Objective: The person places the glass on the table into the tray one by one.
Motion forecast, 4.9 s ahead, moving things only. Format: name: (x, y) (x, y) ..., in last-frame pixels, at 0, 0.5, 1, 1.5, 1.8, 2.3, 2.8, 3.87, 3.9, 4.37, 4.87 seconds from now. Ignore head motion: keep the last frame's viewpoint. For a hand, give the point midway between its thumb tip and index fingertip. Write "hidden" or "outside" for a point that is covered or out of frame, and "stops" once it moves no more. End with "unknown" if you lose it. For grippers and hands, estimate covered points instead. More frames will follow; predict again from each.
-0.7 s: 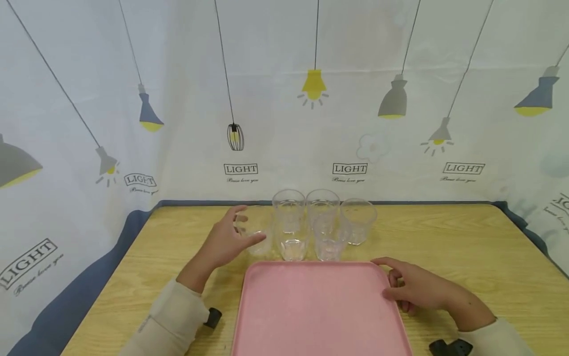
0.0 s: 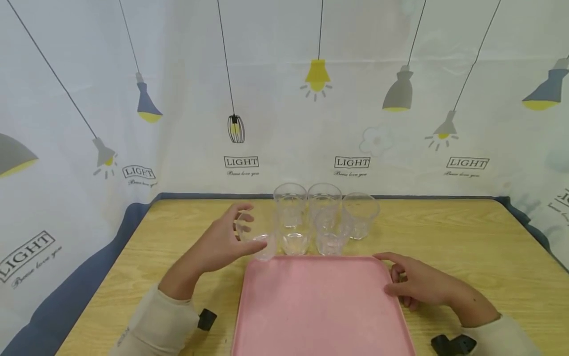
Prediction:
clear glass: (259, 234) (267, 250) (269, 262) (270, 263) stops
clear glass: (294, 233) (294, 233) (294, 233) (294, 233) (294, 233) (294, 233) (294, 233) (296, 233) (296, 233) (296, 227) (298, 221)
left hand: (263, 221) (270, 239) (273, 252) (272, 251) (280, 228) (292, 215) (297, 215) (297, 220) (297, 220) (299, 217) (301, 208)

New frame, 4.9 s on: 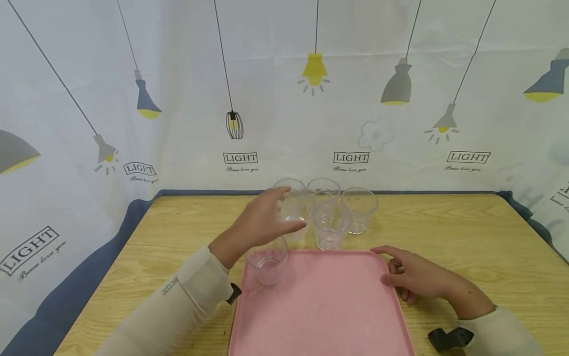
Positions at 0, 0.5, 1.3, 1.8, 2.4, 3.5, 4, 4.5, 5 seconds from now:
clear glass: (295, 216) (297, 209) (300, 234) (298, 264) (281, 285) (267, 309) (264, 309) stops
left hand: (299, 204) (301, 198) (308, 227) (302, 257) (285, 278) (273, 300) (270, 300) (262, 283) (241, 238)

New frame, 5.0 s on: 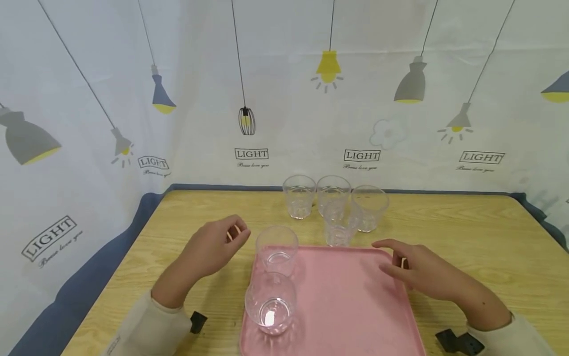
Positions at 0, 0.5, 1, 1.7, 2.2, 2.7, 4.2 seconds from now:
left hand: (252, 233) (258, 236) (263, 238) (274, 239) (271, 245) (269, 246) (267, 247)
right hand: (370, 251) (362, 246) (357, 228) (348, 214) (337, 213) (335, 214) (326, 214)

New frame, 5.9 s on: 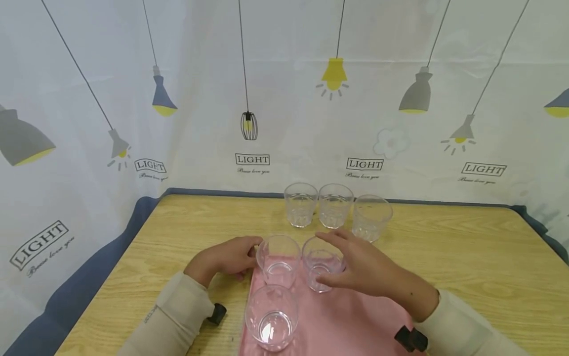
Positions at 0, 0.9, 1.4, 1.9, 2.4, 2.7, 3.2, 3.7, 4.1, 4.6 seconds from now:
right hand: (315, 252) (321, 236) (352, 214) (366, 205) (365, 206) (368, 207) (369, 207) (368, 207) (368, 208) (371, 213)

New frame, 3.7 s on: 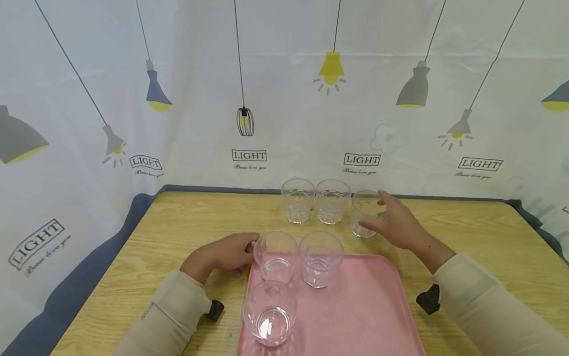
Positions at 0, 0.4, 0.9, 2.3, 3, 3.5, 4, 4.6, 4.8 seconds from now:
clear glass: (367, 214) (368, 214) (371, 220) (369, 264) (352, 291) (339, 306) (331, 312) (326, 313) (326, 313)
right hand: (365, 203) (366, 204) (368, 209) (363, 255) (345, 281) (333, 296) (327, 303) (321, 304) (320, 303)

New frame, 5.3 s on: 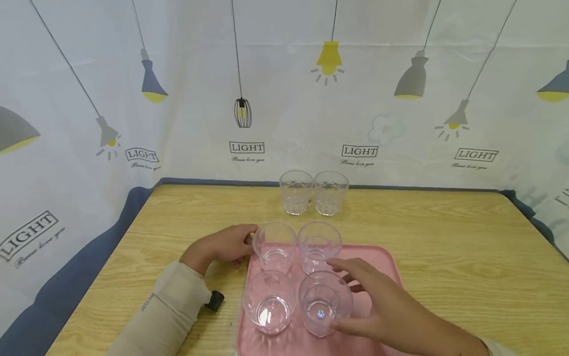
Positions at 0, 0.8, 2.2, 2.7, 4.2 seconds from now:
right hand: (327, 283) (346, 225) (340, 190) (335, 184) (328, 183)

